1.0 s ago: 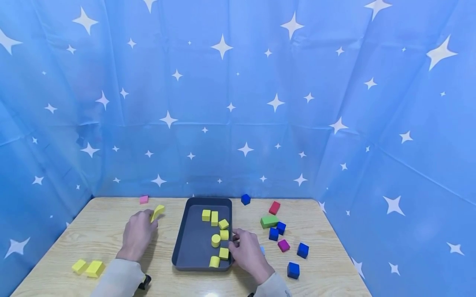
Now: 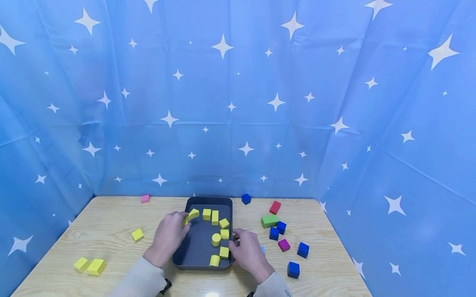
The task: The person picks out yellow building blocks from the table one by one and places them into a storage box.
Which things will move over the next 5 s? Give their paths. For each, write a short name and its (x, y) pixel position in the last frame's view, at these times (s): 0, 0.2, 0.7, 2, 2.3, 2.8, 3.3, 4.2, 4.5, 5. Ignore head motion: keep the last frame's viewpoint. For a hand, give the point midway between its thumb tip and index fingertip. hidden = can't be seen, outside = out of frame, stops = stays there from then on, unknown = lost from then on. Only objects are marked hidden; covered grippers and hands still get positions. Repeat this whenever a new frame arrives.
yellow arch block: (190, 217) (193, 221) (193, 230) stops
yellow square block: (138, 234) (138, 234) (138, 234) hidden hidden hidden (144, 230) (153, 230) (158, 227) (171, 225)
left hand: (193, 221) (196, 223) (199, 226) (167, 221) (156, 223) (151, 228) (151, 232) (160, 230) (167, 227) (183, 226)

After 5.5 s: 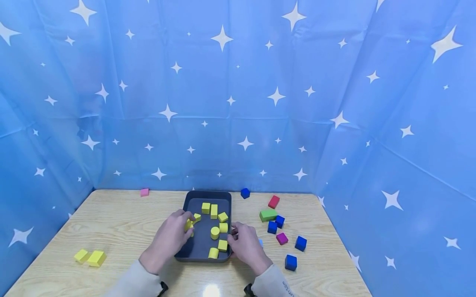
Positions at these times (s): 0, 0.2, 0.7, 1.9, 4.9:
yellow square block: (188, 224) (194, 230) (200, 239) stops
left hand: (199, 227) (206, 232) (212, 242) (201, 234) (101, 245)

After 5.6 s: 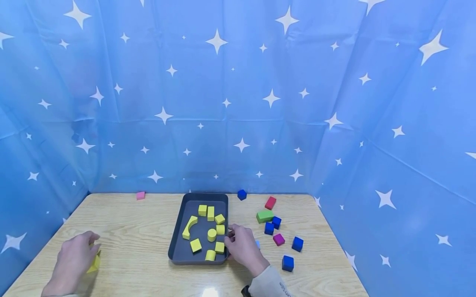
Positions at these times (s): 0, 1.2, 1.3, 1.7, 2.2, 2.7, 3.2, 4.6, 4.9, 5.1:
small yellow block: hidden (132, 233) (138, 233) (158, 234) (173, 235) (182, 240) (184, 243) stops
left hand: (101, 246) (142, 232) (148, 231) (169, 232) (185, 236) (193, 241) (195, 243) (144, 243) (129, 248) (114, 254)

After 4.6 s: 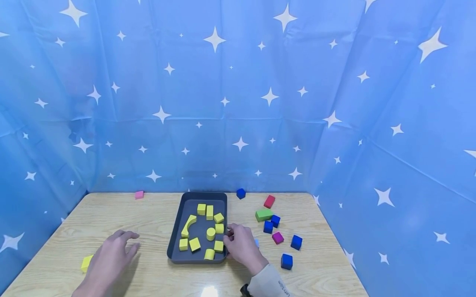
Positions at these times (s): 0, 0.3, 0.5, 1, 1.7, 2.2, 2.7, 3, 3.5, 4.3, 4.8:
large yellow block: (87, 263) hidden hidden hidden (107, 254) (121, 243) (148, 230) (159, 227) (183, 224) (202, 228) (202, 229)
left hand: (142, 242) (128, 247) (113, 254) (108, 261) (112, 257) (130, 243) (158, 229) (169, 227) (193, 224) (210, 230) (211, 230)

